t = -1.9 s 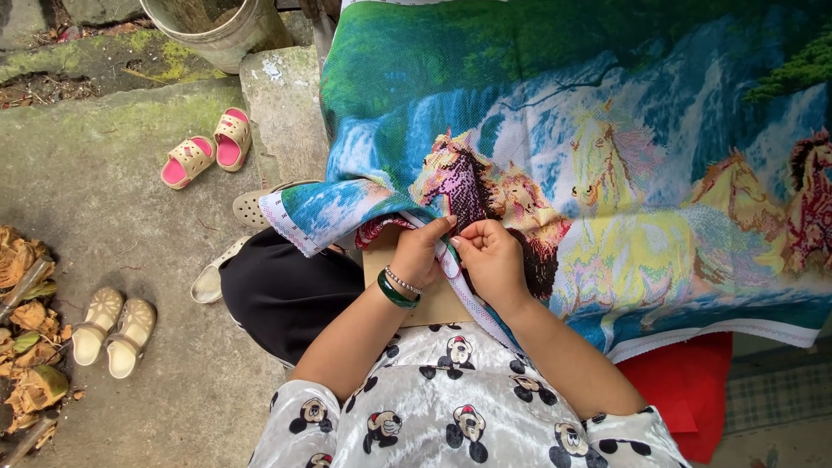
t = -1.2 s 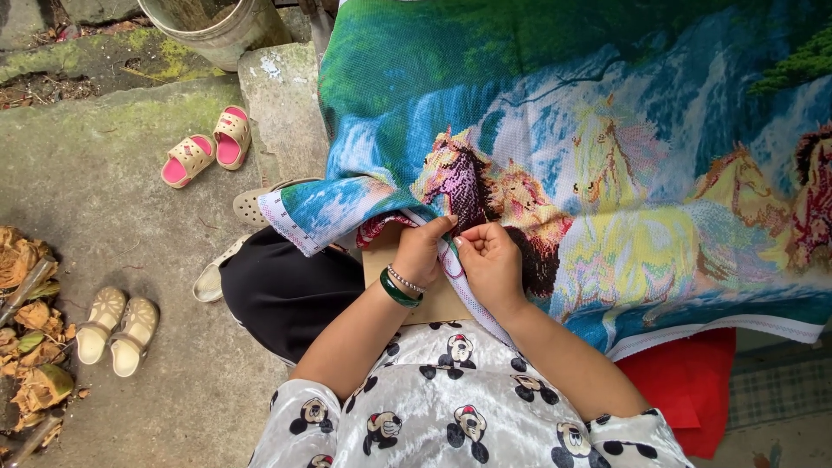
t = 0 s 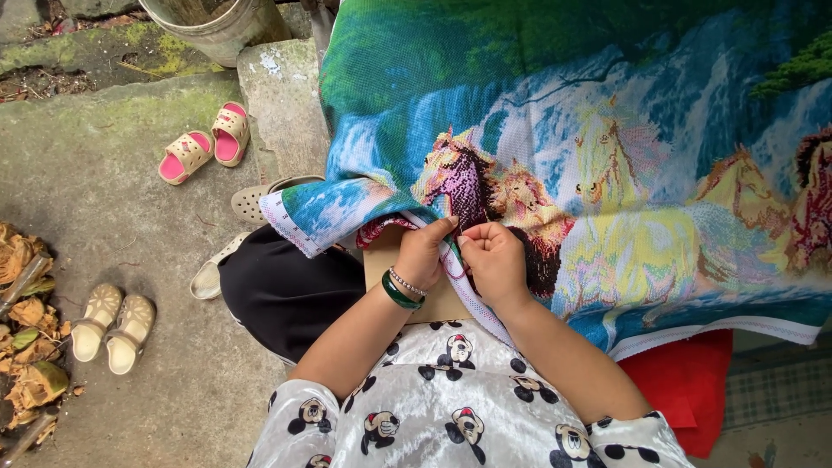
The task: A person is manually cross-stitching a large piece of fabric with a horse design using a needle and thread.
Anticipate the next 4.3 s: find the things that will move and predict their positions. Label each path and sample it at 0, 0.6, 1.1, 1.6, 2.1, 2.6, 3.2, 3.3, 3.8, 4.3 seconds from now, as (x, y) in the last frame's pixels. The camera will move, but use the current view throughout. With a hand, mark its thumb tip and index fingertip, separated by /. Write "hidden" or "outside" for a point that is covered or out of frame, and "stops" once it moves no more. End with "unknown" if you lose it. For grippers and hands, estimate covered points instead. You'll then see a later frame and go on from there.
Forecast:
needle with dark red thread: (458, 234) (458, 232) (458, 232) (458, 230) (459, 223) (454, 217) (460, 216) (474, 202) (543, 120) (552, 168)
right hand: (461, 239)/(463, 236) (461, 239)/(464, 234) (465, 238)/(465, 235) (468, 233)/(465, 233) (466, 225)/(468, 226) (464, 227)/(458, 205) (474, 187)/(473, 189) (488, 172)/(488, 172) (597, 92)/(598, 92) (590, 133)/(591, 138)

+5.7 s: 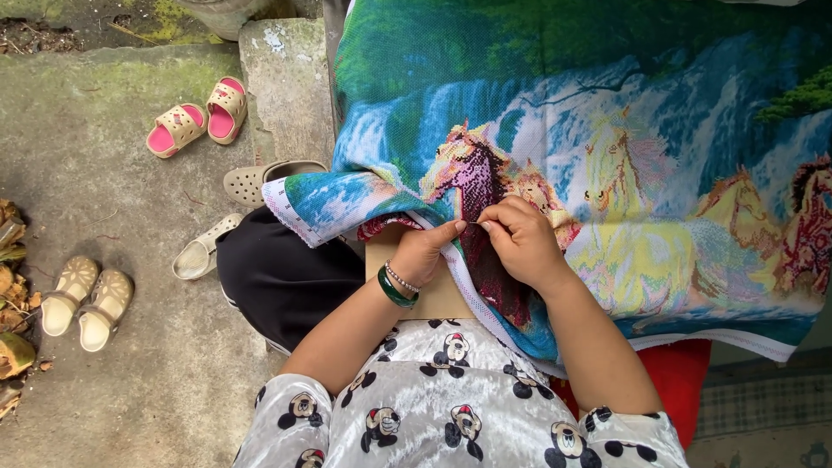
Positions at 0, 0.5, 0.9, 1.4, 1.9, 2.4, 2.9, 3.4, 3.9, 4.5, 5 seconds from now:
needle with dark red thread: (476, 224) (476, 223) (477, 224) (476, 225) (475, 226) (463, 229) (450, 317) (442, 331) (468, 241) (472, 239) (472, 235)
left hand: (473, 231)/(459, 211) (477, 225)/(466, 205) (478, 225)/(467, 205) (477, 229)/(466, 209) (476, 230)/(466, 210) (473, 230)/(467, 218) (459, 221)/(461, 212) (466, 222)/(459, 210) (466, 225)/(457, 214) stops
right hand: (487, 220)/(480, 220) (483, 213)/(477, 219) (483, 215)/(478, 218) (486, 222)/(480, 222) (481, 218)/(475, 223) (478, 228)/(464, 229) (434, 374)/(430, 379) (433, 397)/(432, 402) (473, 243)/(474, 234) (476, 237)/(477, 233) (476, 235)/(477, 233)

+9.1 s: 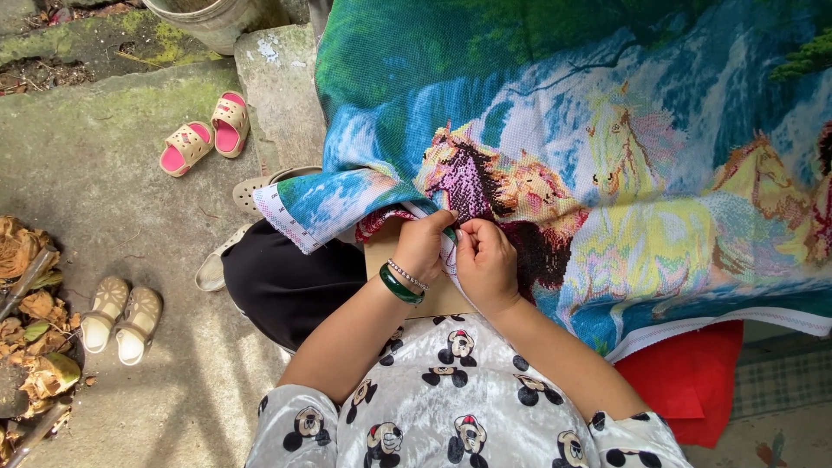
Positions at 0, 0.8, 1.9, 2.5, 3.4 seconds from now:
horse-pattern cross-stitch fabric: (586, 162) (581, 161) (549, 176) (555, 168) (572, 162)
needle with dark red thread: (458, 227) (454, 212) (521, 112) (557, 101) (583, 120)
left hand: (460, 215)/(452, 209) (468, 215)/(456, 206) (456, 217)/(458, 210) (464, 220)/(457, 213) (464, 232)/(453, 219)
right hand: (465, 231)/(465, 228) (465, 220)/(461, 198) (565, 72)/(564, 74) (605, 66)/(602, 68) (635, 75)/(634, 81)

